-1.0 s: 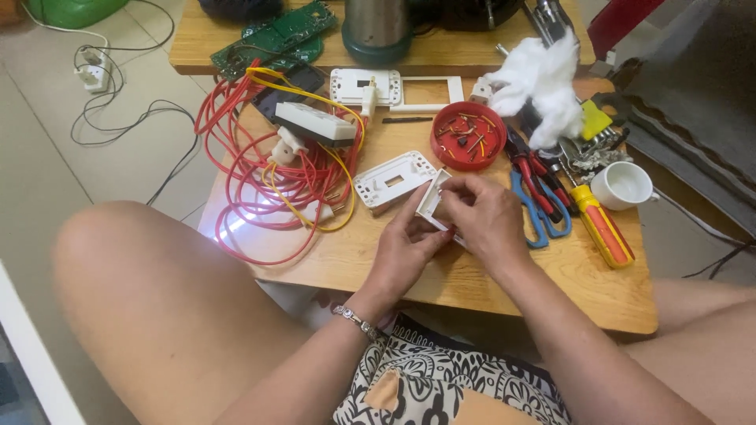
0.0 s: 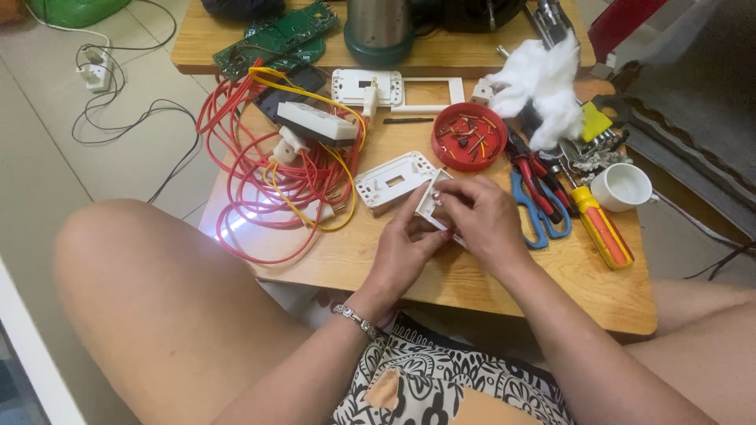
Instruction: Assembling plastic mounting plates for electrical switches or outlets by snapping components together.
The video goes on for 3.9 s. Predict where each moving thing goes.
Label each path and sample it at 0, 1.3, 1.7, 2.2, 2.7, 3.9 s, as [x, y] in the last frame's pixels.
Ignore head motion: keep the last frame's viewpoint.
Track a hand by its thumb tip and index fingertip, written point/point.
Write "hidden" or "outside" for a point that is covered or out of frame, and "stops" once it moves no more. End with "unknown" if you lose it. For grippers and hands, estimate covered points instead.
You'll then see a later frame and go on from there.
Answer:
right hand: [440, 202]/[436, 192] [444, 219]/[442, 212] [436, 221]/[440, 218] [429, 213]/[431, 208] [435, 208]/[434, 209] [451, 228]/[452, 227]

